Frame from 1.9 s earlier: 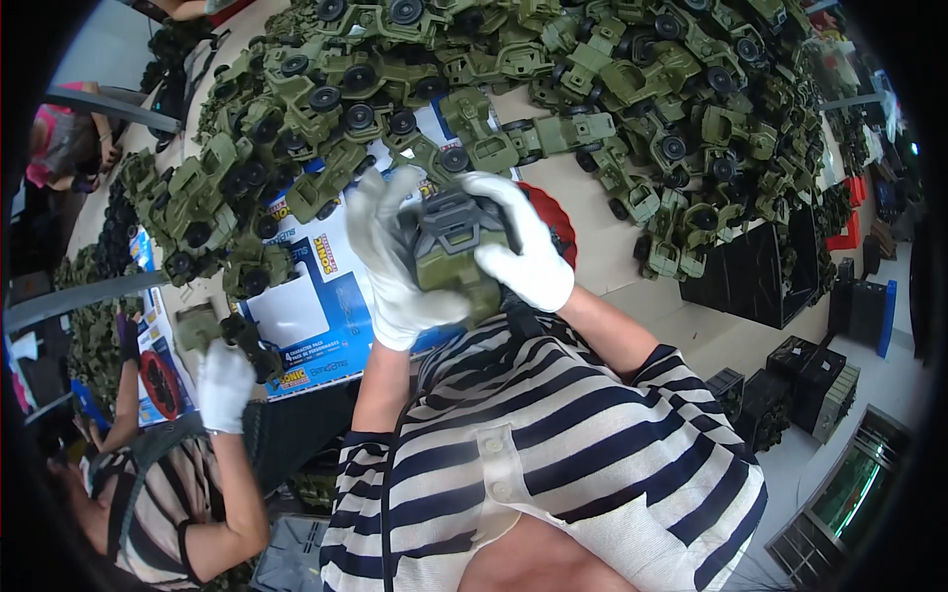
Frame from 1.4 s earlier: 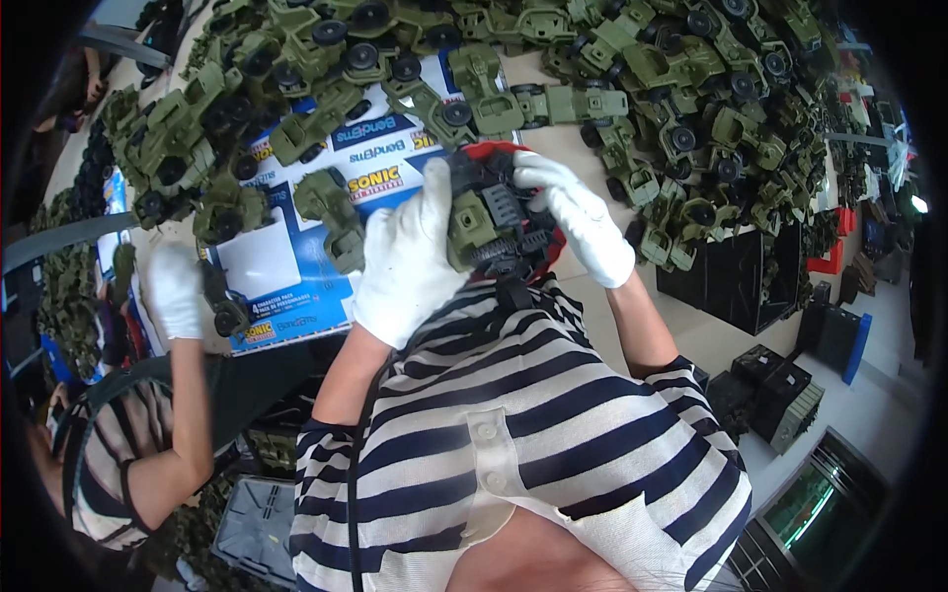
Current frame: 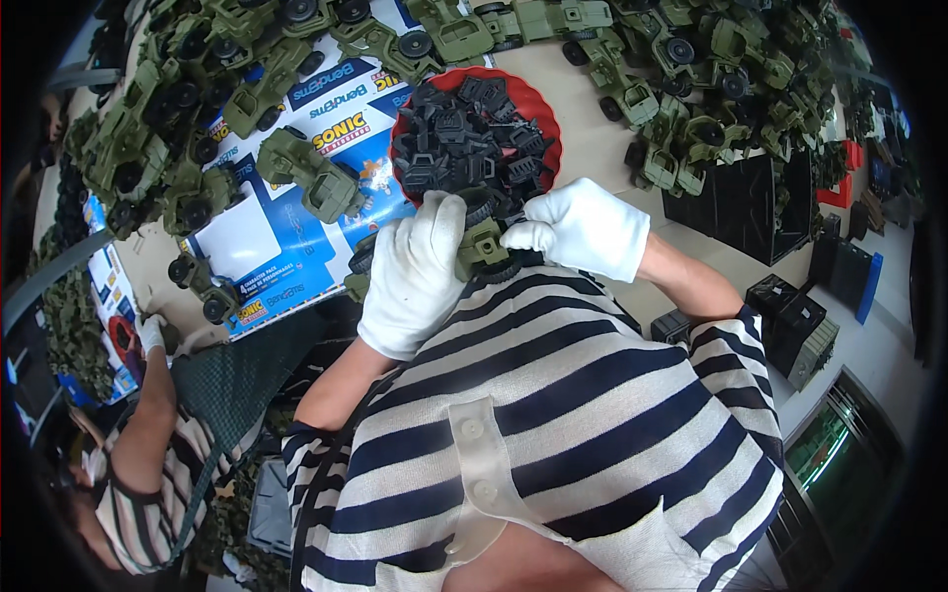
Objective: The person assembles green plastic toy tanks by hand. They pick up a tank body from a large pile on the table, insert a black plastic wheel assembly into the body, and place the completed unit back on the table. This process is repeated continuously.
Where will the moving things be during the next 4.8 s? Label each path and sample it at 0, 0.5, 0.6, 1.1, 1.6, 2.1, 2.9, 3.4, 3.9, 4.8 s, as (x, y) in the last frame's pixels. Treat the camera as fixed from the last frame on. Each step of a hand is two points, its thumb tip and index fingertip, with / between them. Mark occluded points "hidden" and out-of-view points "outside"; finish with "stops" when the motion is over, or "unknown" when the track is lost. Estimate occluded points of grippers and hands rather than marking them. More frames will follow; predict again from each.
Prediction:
green toy jeep: (447, 244) (448, 249) (446, 249) (458, 159) hidden hidden hidden hidden hidden hidden
green toy jeep: (308, 173) (308, 173) (308, 173) (308, 173) (308, 173) (308, 173) (348, 185) (356, 199) (363, 206) (385, 192)
black plastic grille: (512, 225) (509, 224) (504, 218) (418, 84) hidden hidden hidden hidden hidden hidden
black plastic part: hidden hidden hidden hidden hidden hidden (522, 114) (532, 105) (594, 46) (882, 144)
left hand: (450, 250)/(458, 202) (453, 246)/(463, 195) (452, 244)/(459, 193) (463, 165)/(456, 124) (422, 171)/(414, 146) (330, 171)/(286, 159) (364, 170)/(327, 148) (380, 194)/(349, 150) (382, 198)/(358, 154) (393, 185)/(371, 134)
right hand: (506, 244)/(545, 240) (499, 241)/(534, 245) (491, 231)/(526, 238) (499, 215)/(468, 121) unknown

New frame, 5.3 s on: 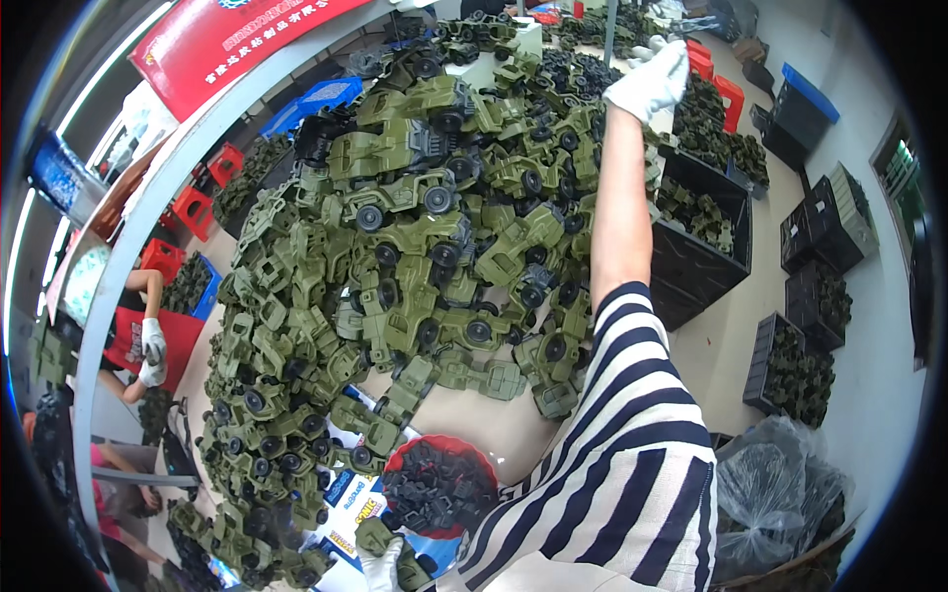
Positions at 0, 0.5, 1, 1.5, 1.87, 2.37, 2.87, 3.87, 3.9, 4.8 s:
green toy jeep: (393, 554) (392, 557) (389, 573) (376, 573) (376, 566) (359, 575) (363, 578) (363, 582) (362, 584) (428, 431)
black plastic grille: hidden hidden (464, 461) (435, 468) (404, 496) (385, 492) (385, 494) (378, 507) (377, 508) hidden
left hand: (401, 532)/(373, 512) (397, 543)/(368, 525) (407, 560)/(381, 541) (421, 551)/(379, 523) (434, 540)/(383, 504) (419, 541)/(382, 508) (414, 540)/(397, 510) (399, 543)/(367, 496) (401, 542)/(367, 499) (377, 497)/(371, 485)
right hand: (675, 42)/(663, 32) (535, 140)/(526, 137) (468, 464)/(463, 448) (431, 454)/(428, 454) (395, 482)/(398, 484) (400, 495)/(384, 478) (405, 494)/(386, 482) (391, 495)/(379, 495) (394, 504)/(378, 497) (466, 412)/(463, 384)

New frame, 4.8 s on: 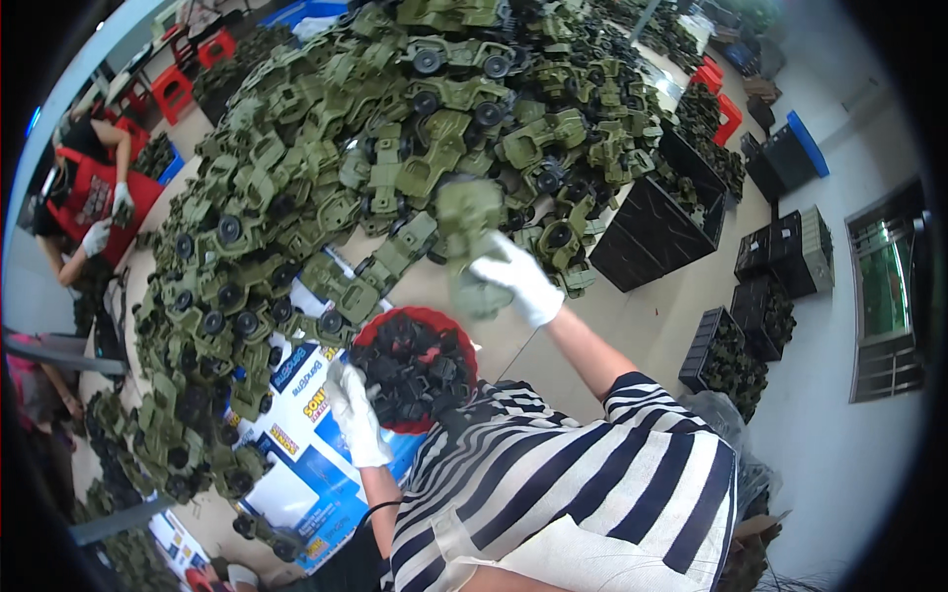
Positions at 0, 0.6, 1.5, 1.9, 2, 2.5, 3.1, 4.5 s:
green toy jeep: (472, 249) (584, 43) hidden hidden hidden hidden hidden hidden
green toy jeep: hidden hidden (245, 382) (298, 396) (304, 401) (317, 442) (370, 437) (398, 440)
black plastic grille: hidden hidden hidden hidden hidden (390, 357) (366, 365) (369, 384)
left hand: (346, 372)/(336, 362) (350, 397)/(346, 391) (269, 399)/(240, 400) (312, 384)/(301, 396) (315, 390)/(310, 393) (334, 430)/(315, 412) (400, 433)/(376, 386) (385, 404)/(355, 376)
right hand: (481, 266)/(474, 245) (617, 25)/(590, 22) (443, 336)/(436, 330) (442, 345)/(437, 337) (437, 348)/(432, 338) (391, 352)/(390, 341) (393, 374)/(369, 358) (390, 399)/(367, 367)

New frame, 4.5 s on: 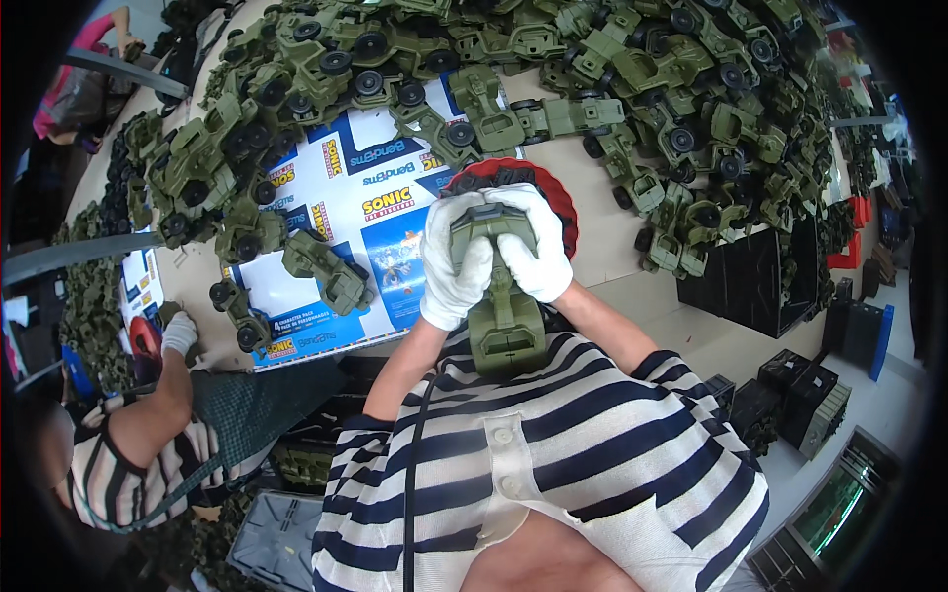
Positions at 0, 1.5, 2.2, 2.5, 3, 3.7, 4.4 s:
green toy jeep: (327, 269) (327, 269) (353, 280) (363, 281) (462, 250) (464, 256) (458, 257)
black plastic grille: hidden hidden hidden (496, 224) (493, 205) (483, 178) (483, 179)
left hand: (495, 244)/(473, 197) (362, 283)/(308, 280) (356, 281)/(346, 271) (376, 283)/(368, 268) (473, 290)/(449, 210) (492, 260)/(479, 215) (492, 257)/(480, 217)
right hand: (494, 243)/(495, 196) (605, 201)/(612, 183) (555, 205)/(556, 195) (494, 232)/(515, 224) (510, 220)/(506, 203) (510, 184)/(484, 169) (511, 180)/(481, 174)

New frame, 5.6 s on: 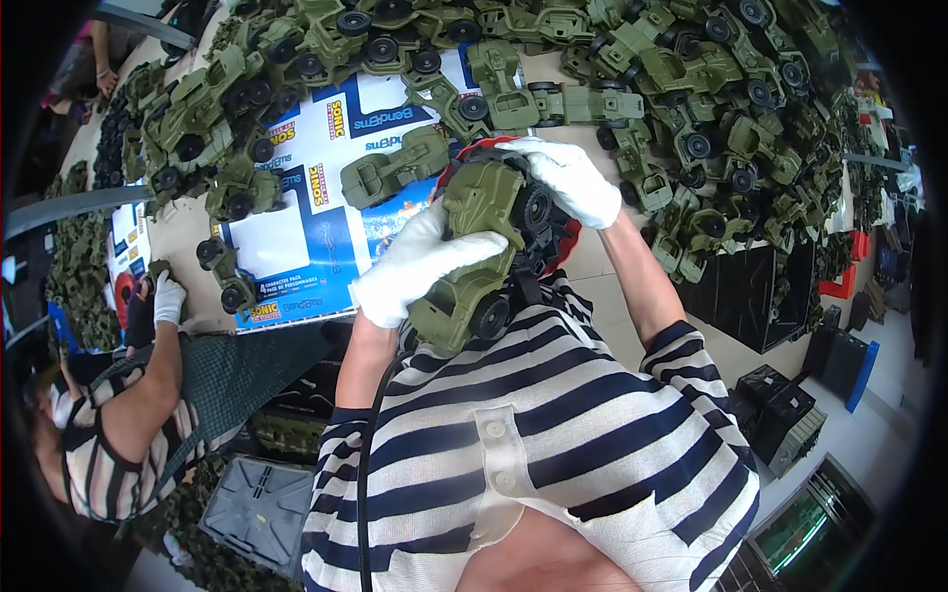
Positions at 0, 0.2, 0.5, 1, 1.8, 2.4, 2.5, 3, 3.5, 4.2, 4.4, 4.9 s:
green toy jeep: (471, 249) (471, 249) (479, 245) (488, 252) (607, 226) hidden hidden hidden hidden hidden hidden hidden
green toy jeep: (396, 166) (396, 166) (396, 166) (396, 166) (386, 183) (381, 193) (378, 200) (384, 247) (442, 252) (452, 256) (467, 265) (459, 253)
black plastic grille: (501, 157) (500, 156) (497, 156) (487, 174) (647, 167) hidden hidden hidden hidden hidden hidden hidden
black plastic grille: hidden hidden hidden hidden hidden hidden hidden (531, 161) (528, 174) (464, 157) (481, 189) (482, 160)
left hand: (500, 243)/(494, 207) (500, 241)/(495, 206) (512, 235)/(492, 193) (497, 228)/(470, 158) (441, 169)/(402, 122) (399, 190)/(383, 155) (397, 195)/(379, 160) (383, 227)/(379, 206) (467, 262)/(448, 188) (480, 273)/(481, 194) (493, 289)/(497, 205) (484, 235)/(480, 192)
right hand: (527, 161)/(500, 150) (526, 161)/(499, 152) (532, 154)/(499, 153) (504, 205)/(489, 165) (619, 227)/(607, 198) (841, 130)/(828, 118) (764, 124)/(749, 112) (535, 160)/(540, 150) (527, 169)/(533, 163) (500, 192)/(464, 153) (504, 188)/(468, 157) (510, 168)/(488, 150)

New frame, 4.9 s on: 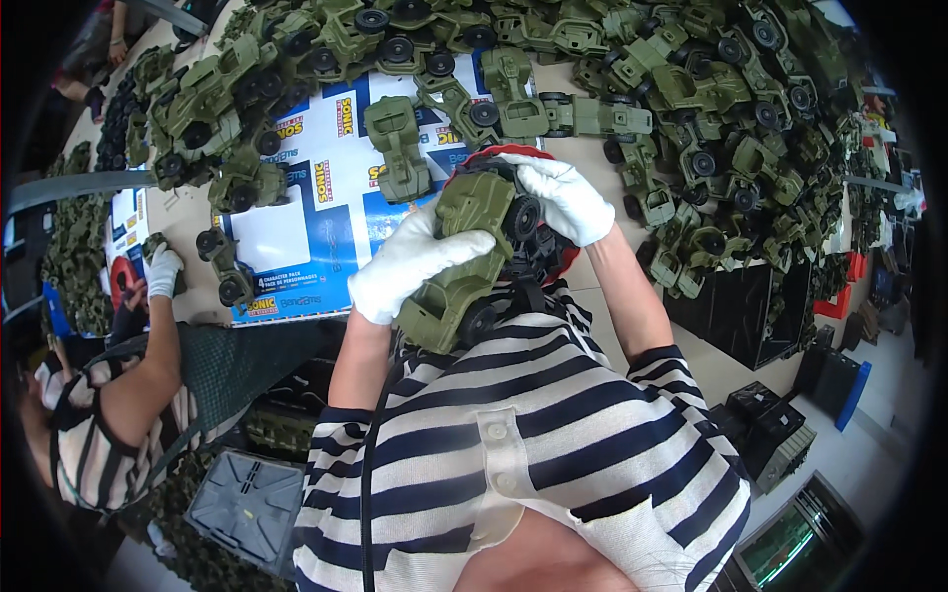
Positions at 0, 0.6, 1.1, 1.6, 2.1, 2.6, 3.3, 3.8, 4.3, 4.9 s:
green toy jeep: (464, 259) (458, 259) (474, 255) (462, 205) (861, 188) hidden hidden hidden hidden hidden
green toy jeep: (397, 148) (397, 148) (397, 148) (397, 148) (397, 148) (399, 166) (406, 241) (383, 233) (444, 253) (467, 250)
black plastic grille: (490, 167) (485, 166) (467, 173) hidden hidden hidden hidden hidden hidden hidden
black plastic grille: hidden hidden hidden hidden hidden hidden hidden (538, 186) (528, 233) (510, 203)
left hand: (490, 242)/(487, 198) (488, 238)/(483, 196) (479, 212)/(453, 160) (448, 155)/(439, 130) (375, 145)/(332, 130) (403, 179)/(394, 156) (387, 267)/(405, 226) (397, 232)/(368, 185) (457, 279)/(463, 200) (483, 256)/(451, 180)
right hand: (519, 177)/(497, 157) (519, 180)/(495, 165) (490, 198)/(472, 166) (479, 238)/(500, 170) (872, 214)/(860, 187) (674, 183)/(669, 171) (600, 186)/(603, 180) (545, 211)/(548, 180) (538, 237)/(520, 214) (507, 204)/(508, 185)

